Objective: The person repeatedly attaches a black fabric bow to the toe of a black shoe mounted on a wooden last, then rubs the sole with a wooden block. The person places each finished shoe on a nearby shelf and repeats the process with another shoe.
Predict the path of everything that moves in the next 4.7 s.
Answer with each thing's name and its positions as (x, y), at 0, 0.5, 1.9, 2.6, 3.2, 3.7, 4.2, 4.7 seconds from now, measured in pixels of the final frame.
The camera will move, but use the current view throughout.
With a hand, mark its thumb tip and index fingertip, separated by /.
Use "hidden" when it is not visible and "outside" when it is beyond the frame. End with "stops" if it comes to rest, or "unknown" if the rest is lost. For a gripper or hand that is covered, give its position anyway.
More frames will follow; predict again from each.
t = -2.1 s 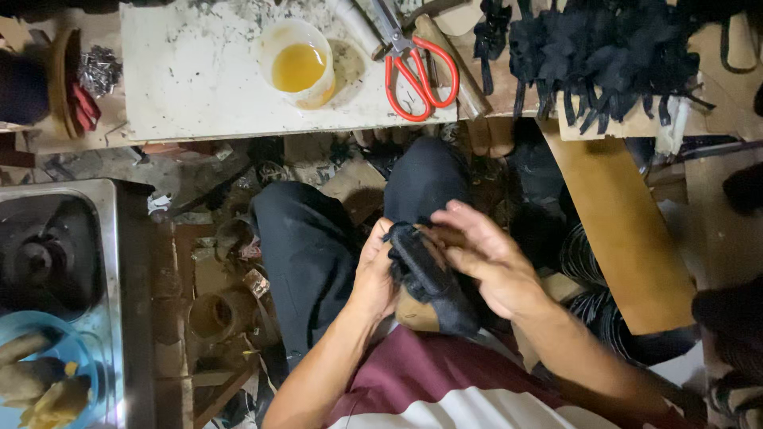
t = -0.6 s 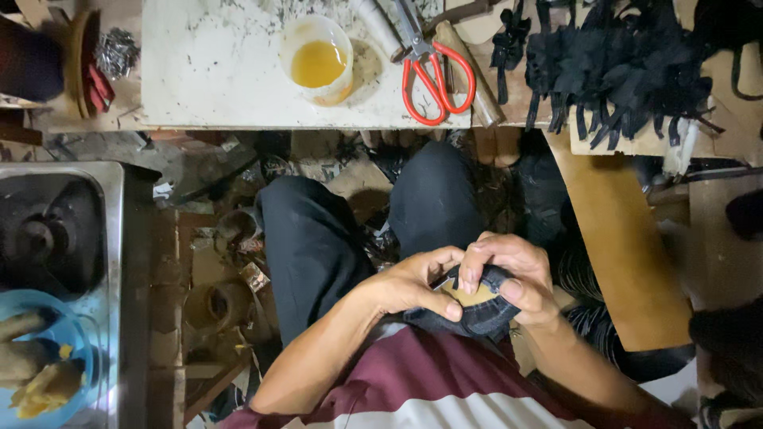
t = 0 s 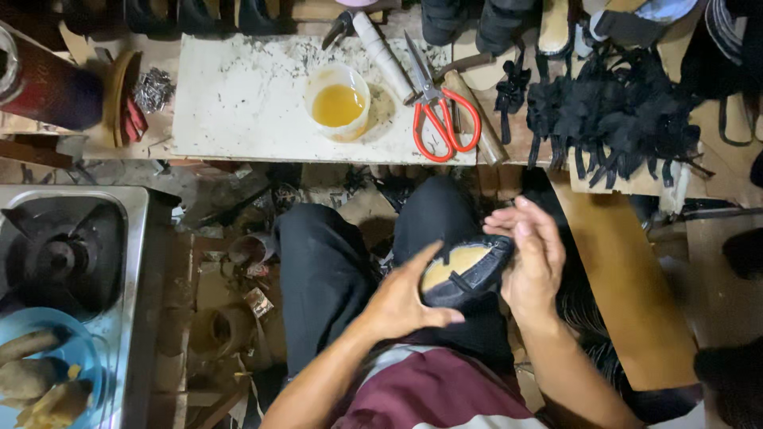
black shoe on wooden last: (463, 272) (392, 235) (366, 253) (366, 253) (367, 243) (366, 231) stops
tan sole strip: hidden hidden (104, 91) (300, 186) (412, 227) (370, 240) stops
left hand: (455, 321)/(437, 241) (392, 266)/(384, 197) (102, 126)/(91, 124) (244, 208)/(237, 208) (321, 265)/(316, 237) (305, 245)/(315, 226) (330, 251)/(321, 231) (371, 249)/(363, 217)
right hand: (523, 227)/(516, 203) (468, 239)/(468, 218) (419, 251)/(429, 220) (423, 257)/(437, 221) (458, 227)/(466, 199) (418, 222)/(417, 192) stops

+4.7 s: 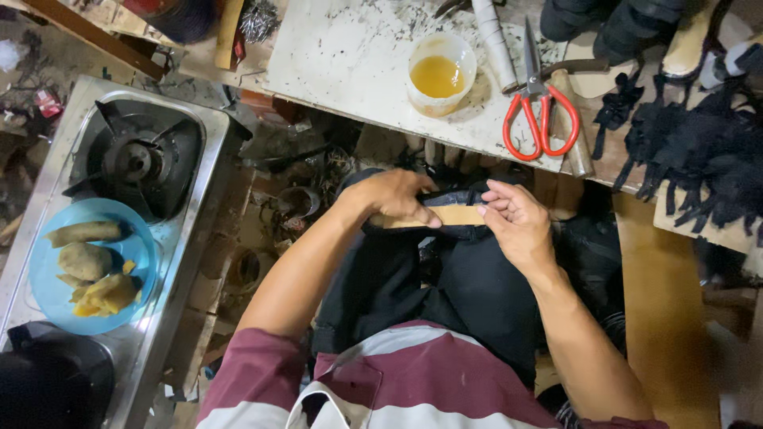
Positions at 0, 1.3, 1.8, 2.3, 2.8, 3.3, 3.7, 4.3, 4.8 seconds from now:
black shoe on wooden last: (429, 212) (375, 279) (366, 277) (407, 261) (409, 260) (423, 275) (420, 277) (382, 219) (380, 277)
tan sole strip: (432, 216) (374, 274) (360, 277) (409, 259) (413, 259) (431, 280) (429, 282) (388, 224) (376, 277)
left hand: (435, 228)/(429, 196) (355, 261)/(373, 243) (323, 263)/(345, 229) (373, 241)/(398, 201) (377, 239)/(405, 201) (410, 259)/(418, 212) (407, 256)/(421, 215) (326, 229)/(353, 187) (319, 249)/(383, 234)
right hand: (482, 210)/(488, 184) (424, 132)/(442, 87) (429, 101)/(451, 104) (423, 263)/(402, 240) (437, 272)/(419, 250) (439, 256)/(434, 222) (438, 252)/(433, 227) (423, 313)/(437, 220) (452, 256)/(430, 202)

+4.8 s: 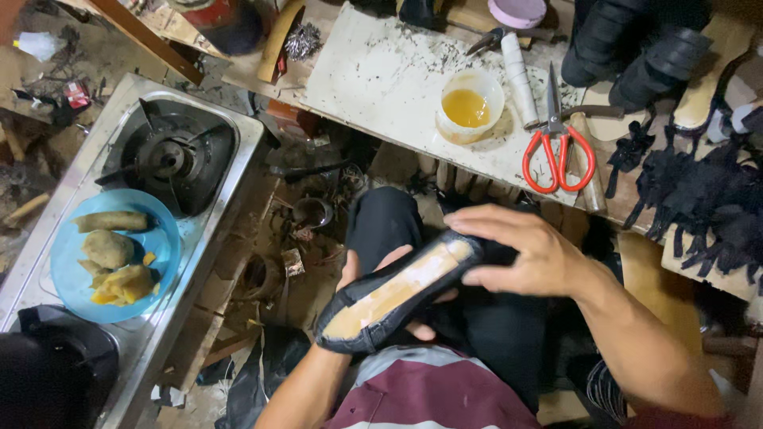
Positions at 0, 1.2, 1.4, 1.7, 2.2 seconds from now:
black shoe on wooden last: (399, 290) (422, 244) (424, 247) (420, 252) (414, 238)
tan sole strip: (399, 288) (442, 225) (443, 228) (434, 251) (418, 225)
left hand: (345, 256)/(406, 248) (400, 248)/(408, 204) (400, 249)/(410, 207) (385, 243)/(413, 212) (336, 220)/(409, 224)
right hand: (475, 274)/(460, 221) (420, 296)/(410, 264) (422, 304)/(412, 275) (432, 308)/(424, 280) (496, 315)/(484, 223)

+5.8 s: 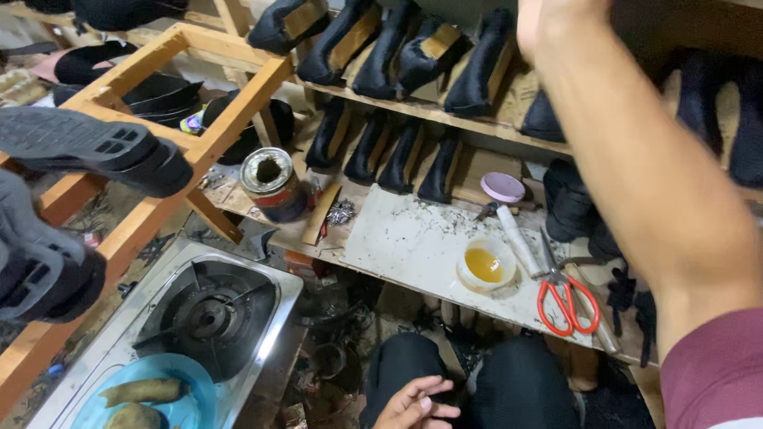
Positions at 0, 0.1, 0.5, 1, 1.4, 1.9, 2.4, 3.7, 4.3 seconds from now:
black shoe on wooden last: hidden (556, 29) (461, 398) outside outside outside outside outside outside
black fabric bow: hidden hidden hidden hidden hidden hidden outside (575, 421) (576, 419)
left hand: (435, 389)/(449, 367) (435, 393)/(449, 368) (446, 411)/(459, 367) outside/(522, 418) outside/(540, 423) outside outside (543, 410)/(545, 409) (543, 402)/(547, 394)

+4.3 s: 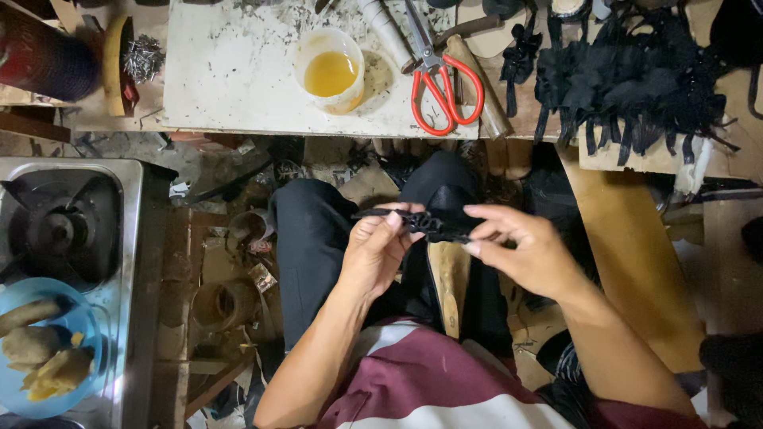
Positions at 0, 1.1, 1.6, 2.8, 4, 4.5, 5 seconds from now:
black shoe on wooden last: (448, 262) (448, 262) (448, 262) (448, 262) (435, 298) (434, 280) (434, 272)
black fabric bow: (434, 223) (443, 220) (448, 220) (444, 221) (406, 270) (441, 278) (441, 266)
left hand: (396, 217)/(405, 207) (399, 218)/(410, 211) (413, 218)/(419, 226) (413, 221)/(411, 230) (410, 247)/(412, 254) (411, 241)/(410, 246) (427, 239)/(421, 247)
right hand: (472, 249)/(466, 210) (487, 216)/(499, 182) (487, 214)/(496, 192) (481, 223)/(486, 213) (452, 300)/(459, 224) (470, 242)/(462, 206) (457, 252)/(466, 218)

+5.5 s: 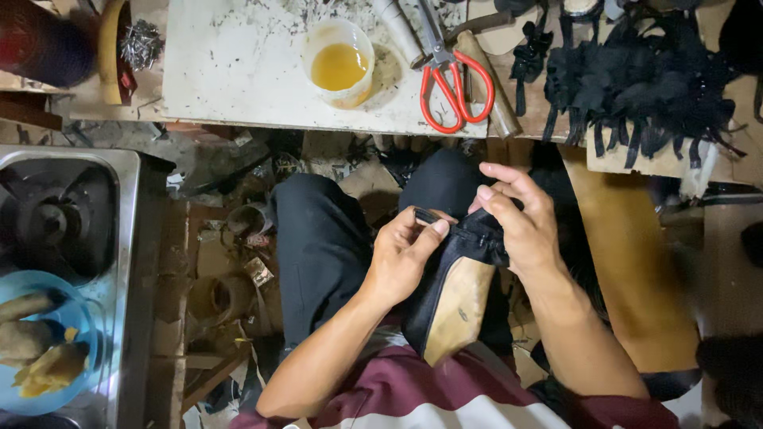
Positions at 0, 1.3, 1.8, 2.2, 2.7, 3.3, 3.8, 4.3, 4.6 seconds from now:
black shoe on wooden last: (455, 292) (444, 329) (433, 276) (371, 248) (349, 261) stops
tan sole strip: hidden hidden hidden hidden (96, 45) (148, 70) (386, 209) (369, 231) (388, 239)
tan sole strip: (110, 52) (110, 52) (110, 52) (110, 52) (100, 45) (153, 70) (390, 195) (369, 199) (201, 73)
black fabric bow: (479, 238) (461, 351) (451, 278) (412, 234) (412, 235) (412, 235) (412, 235) hidden hidden
left hand: (442, 226)/(448, 225) (444, 329)/(455, 299) (424, 334)/(428, 254) (373, 252)/(366, 221) (102, 87)/(82, 81) (95, 90)/(101, 81) (320, 241)/(329, 232) (301, 231)/(311, 224) (189, 151)/(189, 142)
right hand: (484, 194)/(481, 172) (499, 322)/(470, 278) (490, 224)/(479, 192) (478, 209)/(482, 180) (486, 226)/(484, 205) (471, 225)/(468, 205) (415, 206)/(458, 126) (419, 236)/(424, 182) (434, 242)/(440, 194)

